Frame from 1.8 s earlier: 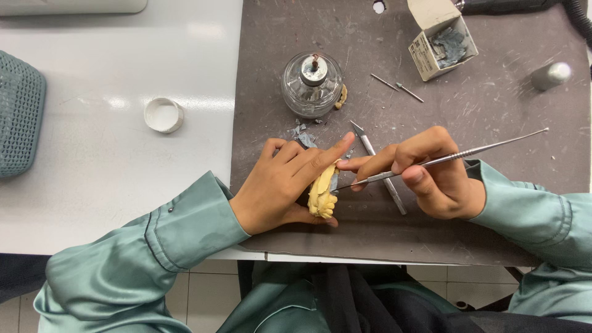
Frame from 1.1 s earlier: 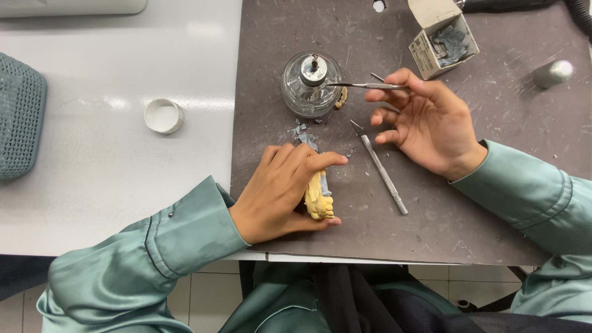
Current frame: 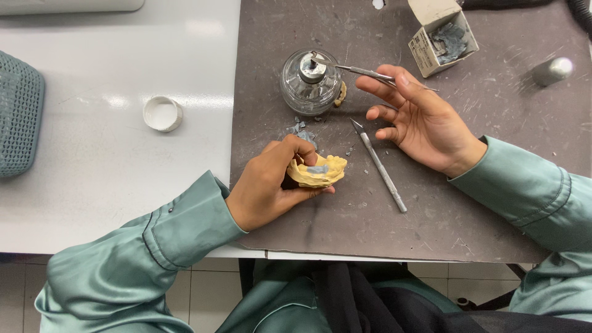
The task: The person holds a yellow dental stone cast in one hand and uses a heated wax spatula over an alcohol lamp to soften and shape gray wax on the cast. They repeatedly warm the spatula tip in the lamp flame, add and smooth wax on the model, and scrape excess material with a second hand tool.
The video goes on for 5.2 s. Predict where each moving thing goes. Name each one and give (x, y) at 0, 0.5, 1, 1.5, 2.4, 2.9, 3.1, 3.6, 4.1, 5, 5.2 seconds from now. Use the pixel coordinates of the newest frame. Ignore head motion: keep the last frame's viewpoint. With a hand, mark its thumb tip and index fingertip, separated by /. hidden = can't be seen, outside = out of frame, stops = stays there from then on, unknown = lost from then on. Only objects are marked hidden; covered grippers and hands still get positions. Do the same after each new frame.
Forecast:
yellow dental stone cast: (317, 172) (323, 165) (317, 174) (317, 175) (341, 216) (341, 217) (342, 217) (342, 217) (340, 205) (329, 187) (329, 187)
double-ended metal wax spatula: (375, 75) (374, 75) (374, 76) (373, 76) (394, 95) (365, 164) (363, 170) (362, 169) (370, 161) (440, 175) (446, 185)
flat piece of gray wax: (307, 136) (307, 136) (307, 136) (307, 136) (307, 136) (307, 136) (307, 136) (308, 139) (296, 130) (290, 132) (290, 132)
left hand: (328, 195)/(312, 158) (315, 193)/(313, 171) (313, 200)/(313, 205) (304, 201)/(314, 207) (325, 233)/(333, 206) (326, 236)/(335, 210) (325, 236)/(336, 210) (325, 237)/(337, 209) (329, 224)/(332, 194) (325, 208)/(318, 173) (329, 211)/(320, 177)
right hand: (405, 79)/(378, 71) (404, 79)/(378, 74) (404, 78)/(378, 73) (404, 78)/(378, 73) (394, 93)/(393, 92) (352, 170)/(370, 164) (348, 173)/(369, 171) (348, 172)/(367, 170) (356, 167)/(373, 161) (395, 182)/(415, 162) (392, 188)/(412, 169)

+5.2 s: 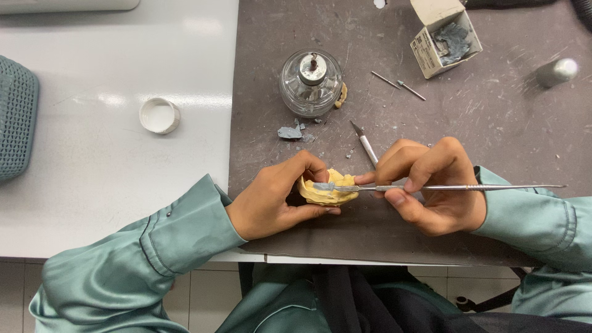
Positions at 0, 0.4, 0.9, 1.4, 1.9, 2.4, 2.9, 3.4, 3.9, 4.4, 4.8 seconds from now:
right hand: (392, 190)/(413, 171) (388, 194)/(409, 179) (389, 196)/(407, 181) stops

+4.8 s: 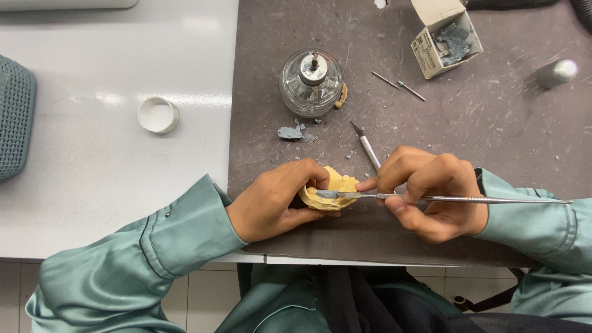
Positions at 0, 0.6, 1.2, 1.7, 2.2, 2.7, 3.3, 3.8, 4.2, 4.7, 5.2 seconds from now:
double-ended metal wax spatula: (450, 199) (451, 195) (449, 218) (450, 215) (441, 222) (425, 189) (413, 218) (406, 229) stops
left hand: (327, 216)/(322, 183) (322, 213)/(321, 183) (329, 211)/(321, 180) (328, 211)/(320, 180) (331, 210)/(320, 181) (325, 209)/(320, 188) (330, 204)/(315, 175) stops
right hand: (392, 201)/(408, 186) (394, 195)/(410, 181) (384, 209)/(415, 214) (389, 205)/(410, 202) (385, 209)/(413, 213) (387, 186)/(409, 176) (376, 207)/(400, 207) (373, 214)/(394, 217) stops

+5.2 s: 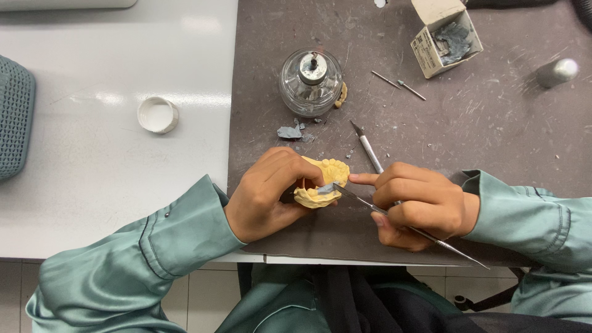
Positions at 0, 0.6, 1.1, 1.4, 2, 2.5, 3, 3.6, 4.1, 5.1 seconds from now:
yellow dental stone cast: (324, 183) (323, 184) (324, 183) (323, 184) (324, 182) (324, 180) (319, 178) (329, 172) (334, 180) (346, 201)
double-ended metal wax spatula: (410, 226) (407, 226) (408, 228) (408, 228) (408, 230) (411, 229) (407, 166) (396, 154) (399, 148) (400, 153)
left hand: (327, 204)/(317, 180) (328, 204)/(316, 180) (332, 204)/(316, 179) (332, 205)/(316, 178) (331, 204)/(317, 178) (331, 202)/(316, 175) (313, 203)/(315, 189) (316, 206)/(325, 196) (321, 207)/(325, 185) (330, 240)/(339, 180)
right hand: (374, 210)/(394, 215) (371, 209)/(390, 214) (372, 211)/(391, 215) (373, 211)/(391, 215) (373, 212)/(388, 219) (376, 211)/(394, 216) (376, 160)/(370, 164) (360, 180)/(376, 160) (364, 164)/(379, 153) (356, 170)/(374, 165)

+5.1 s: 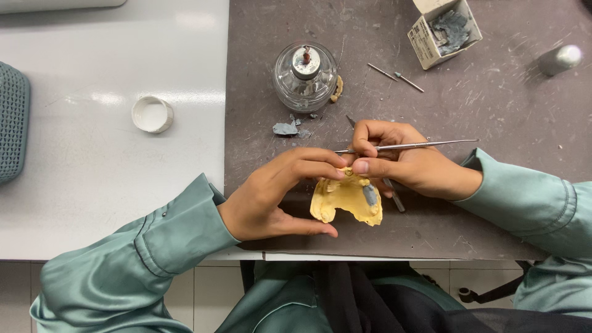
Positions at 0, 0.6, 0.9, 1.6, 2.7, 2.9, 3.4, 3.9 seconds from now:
yellow dental stone cast: (345, 196) (336, 193) (333, 191) (331, 186) stops
double-ended metal wax spatula: (400, 146) (413, 134) (402, 122) (375, 93) (371, 92) (367, 104) (355, 130) (356, 146)
flat piece of gray wax: (285, 129) (285, 129) (285, 129) (285, 129) (280, 99) (280, 101) (282, 106) (283, 113)
left hand: (330, 235)/(337, 176) (332, 229)/(339, 168) (334, 227)/(340, 168) (283, 143)/(274, 115) (276, 117)/(261, 101) (278, 120)/(262, 104) (279, 122)/(264, 108) (277, 123)/(261, 111)
right hand: (355, 165)/(374, 159) (410, 107)/(391, 115) (381, 130)/(392, 115) (389, 113)/(390, 92) (392, 114)/(383, 94) (386, 122)/(381, 104) (372, 149)/(368, 132) (366, 164)/(356, 158)

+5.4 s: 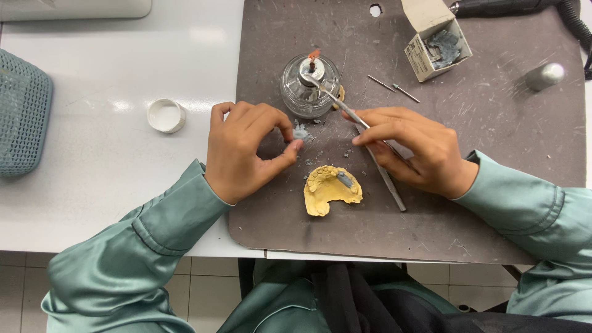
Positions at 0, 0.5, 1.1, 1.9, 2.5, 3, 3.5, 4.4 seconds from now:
double-ended metal wax spatula: (364, 125) (403, 137) (409, 135) (411, 147) (410, 150) (411, 156) stops
left hand: (296, 146)/(281, 137) (316, 233)/(337, 161) (328, 227)/(320, 163) stops
right hand: (371, 144)/(362, 134) (396, 147)/(389, 135) (390, 145)/(390, 135) (382, 152)/(399, 140) (381, 155)/(398, 142) (381, 160)/(398, 148) (379, 161)/(397, 149) (376, 164)/(394, 152)

